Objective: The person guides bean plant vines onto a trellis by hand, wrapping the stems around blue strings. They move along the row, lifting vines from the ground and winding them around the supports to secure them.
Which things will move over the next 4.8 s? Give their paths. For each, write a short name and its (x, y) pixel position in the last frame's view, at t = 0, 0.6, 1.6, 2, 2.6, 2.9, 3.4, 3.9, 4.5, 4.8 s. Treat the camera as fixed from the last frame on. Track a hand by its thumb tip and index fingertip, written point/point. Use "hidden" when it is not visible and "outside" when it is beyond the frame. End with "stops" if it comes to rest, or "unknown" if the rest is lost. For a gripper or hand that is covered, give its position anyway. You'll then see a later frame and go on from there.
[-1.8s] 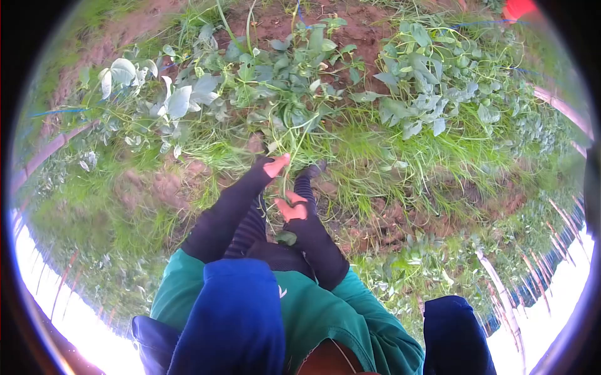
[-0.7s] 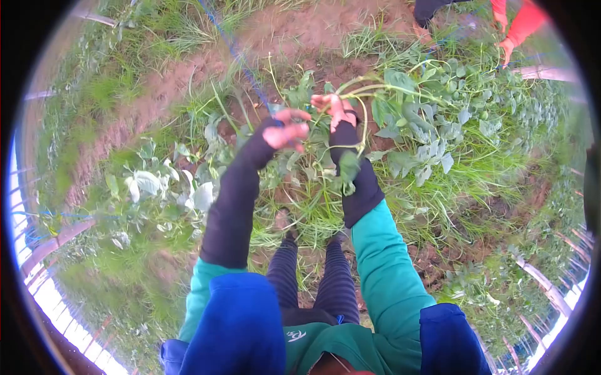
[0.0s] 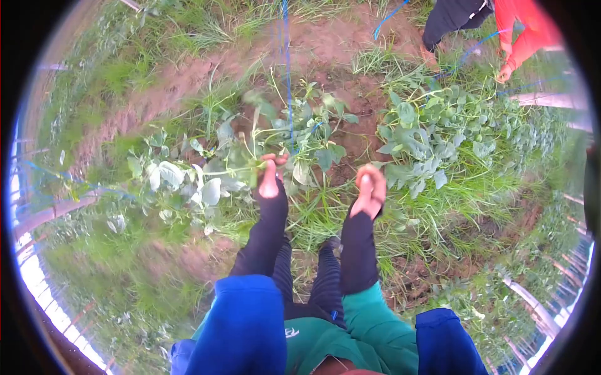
leafy green bean vine: (277, 155) (314, 164) (310, 131) (321, 126) (353, 98) (340, 92) (321, 84) (324, 93) (302, 116) (304, 134)
left hand: (272, 162)/(274, 156) (327, 202)/(332, 192) (271, 92)/(269, 85) (279, 111)/(274, 101) (371, 215)/(380, 206) (454, 285)/(450, 273) (270, 123)/(247, 100) (362, 184)/(394, 140) (275, 84)/(275, 69) (385, 167)/(414, 117)
right hand: (356, 173)/(359, 163) (314, 230)/(318, 205) (335, 85)/(327, 91) (314, 126)/(304, 123) (328, 198)/(313, 179) (342, 194)/(323, 176) (308, 148)/(304, 142) (309, 123)/(307, 72) (290, 92)/(279, 83) (333, 105)/(308, 68)

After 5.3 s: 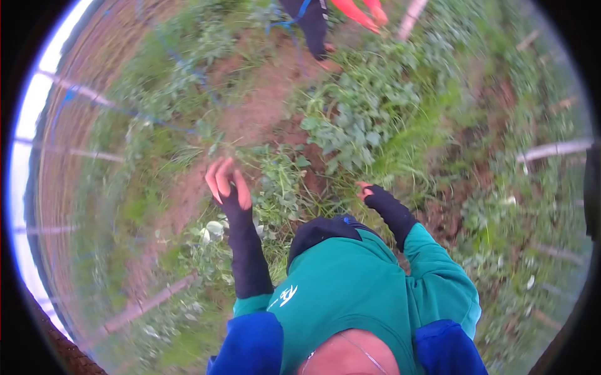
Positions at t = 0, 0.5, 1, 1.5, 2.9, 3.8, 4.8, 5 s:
leafy green bean vine: (343, 131) (343, 131) (343, 131) (343, 131) (368, 117) (365, 125) stops
left hand: (237, 173)/(230, 160) (324, 206)/(326, 202) (358, 202)/(357, 200) (359, 174)/(359, 173) (329, 186)/(328, 184) (373, 179)/(375, 181) (374, 180)/(371, 176) (369, 174)/(369, 174)
right hand: (359, 195)/(357, 183) (376, 230)/(377, 223) (360, 165)/(363, 155) (340, 171)/(342, 163) (397, 159)/(395, 158) (389, 182)/(389, 184) (370, 176)/(368, 175) (374, 172)/(372, 172)

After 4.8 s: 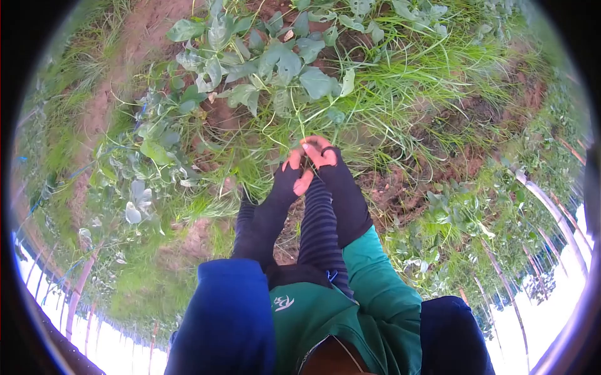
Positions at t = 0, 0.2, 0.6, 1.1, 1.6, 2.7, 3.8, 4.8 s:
leafy green bean vine: (277, 86) (279, 86) (278, 87) (270, 86) (266, 92) (307, 63) (258, 53) (283, 57)
left hand: (308, 166)/(305, 154) (300, 155)/(302, 149) (293, 141)/(299, 143) (289, 148)/(287, 144) (241, 155)/(244, 143) (382, 200)/(387, 179) (320, 150)/(324, 132) (139, 73)/(142, 63)
right hand: (306, 147)/(305, 141) (317, 140)/(313, 139) (325, 154)/(321, 153) (302, 117)/(300, 101) (383, 181)/(377, 173) (358, 154)/(346, 128) (335, 91)/(327, 82) (409, 151)/(406, 142)

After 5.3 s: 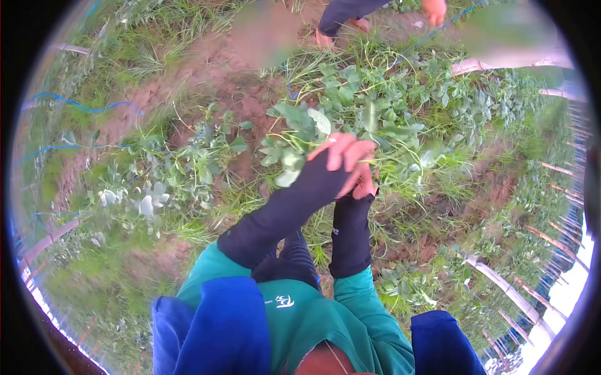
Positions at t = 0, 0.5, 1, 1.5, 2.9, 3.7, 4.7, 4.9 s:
leafy green bean vine: (310, 145) (314, 108) (300, 69) (252, 130) (280, 93) (282, 117) (289, 138) (296, 129)
blue trellis string: (288, 80) (288, 80) (310, 30) (269, 34) outside stops
left hand: (360, 162)/(371, 146) (235, 45)/(243, 40) (323, 104)/(327, 84) (270, 140)/(274, 137) (311, 139)/(311, 124) (256, 146)/(253, 139) (266, 142)/(262, 136) (294, 165)/(285, 153)
right hand: (369, 161)/(368, 151) (348, 92)/(352, 88) (313, 51)/(310, 52) (293, 99)/(298, 88) (292, 125)/(294, 113) (303, 130)/(301, 125) (303, 147)/(296, 138) (306, 148)/(300, 139)

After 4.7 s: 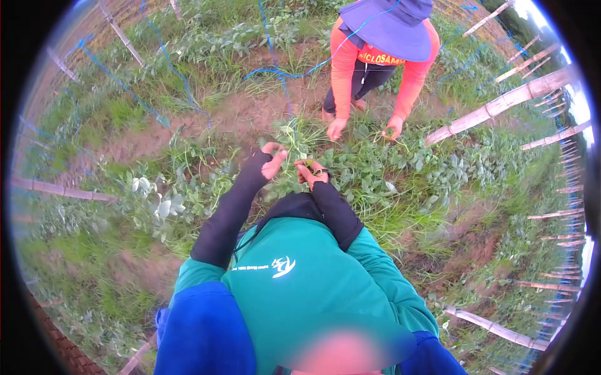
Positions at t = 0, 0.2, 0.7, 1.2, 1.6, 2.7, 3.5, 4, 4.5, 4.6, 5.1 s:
leafy green bean vine: (293, 157) (297, 155) (303, 160) (304, 169) (299, 154) (298, 150) (287, 146) (288, 139) (297, 148) (298, 148) (293, 143)
left hand: (283, 151)/(280, 153) (293, 171)/(289, 168) (312, 157)/(320, 153) (285, 132)/(279, 132) (348, 168)/(354, 152) (301, 128)/(295, 122) (273, 139)/(268, 129) (298, 158)/(296, 145) (263, 139)/(257, 126) (247, 147)/(244, 139) (276, 87)/(278, 83)
right hand: (299, 167)/(296, 162) (301, 168)/(298, 164) (314, 160)/(313, 156) (306, 185)/(308, 177) (300, 187)/(298, 178) (301, 127)/(301, 126) (295, 144)/(286, 141) (296, 138)/(298, 138) (317, 134)/(313, 125) (324, 138)/(320, 129) (308, 116)/(307, 108)

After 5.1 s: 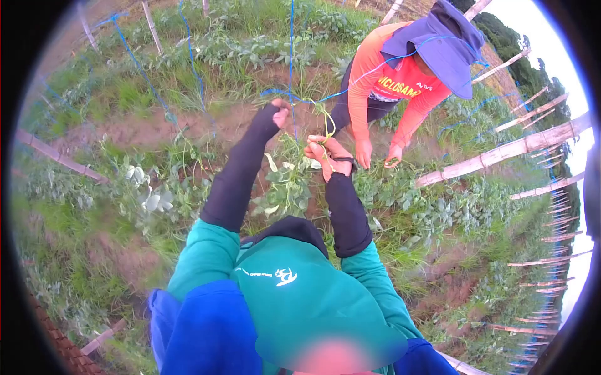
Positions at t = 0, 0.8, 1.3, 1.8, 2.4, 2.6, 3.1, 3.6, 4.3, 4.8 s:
leafy green bean vine: (293, 169) (296, 178) (301, 175) (292, 174) (292, 169) (293, 166) (291, 161) (289, 158) (283, 150) (265, 143)
blue trellis string: (291, 66) (291, 79) (287, 74) (288, 64) (292, 40) (293, 33) (287, 45) (285, 43) (297, 46) (306, 18)
left hand: (287, 111)/(289, 108) (316, 163)/(321, 149) (301, 140)/(299, 139) (278, 136)/(278, 133) (292, 98)/(295, 93) (311, 85)/(316, 82) (283, 81)/(278, 87) (268, 84)/(267, 80) (284, 68)/(281, 66) (296, 47)/(298, 37)
right hand: (312, 146)/(312, 138) (343, 147)/(338, 143) (361, 93)/(349, 91) (309, 85)/(304, 75) (302, 101)/(297, 92) (298, 101)/(295, 91) (292, 86)/(287, 90) (287, 94)/(284, 85) (295, 87)/(290, 82) (304, 65)/(307, 55)

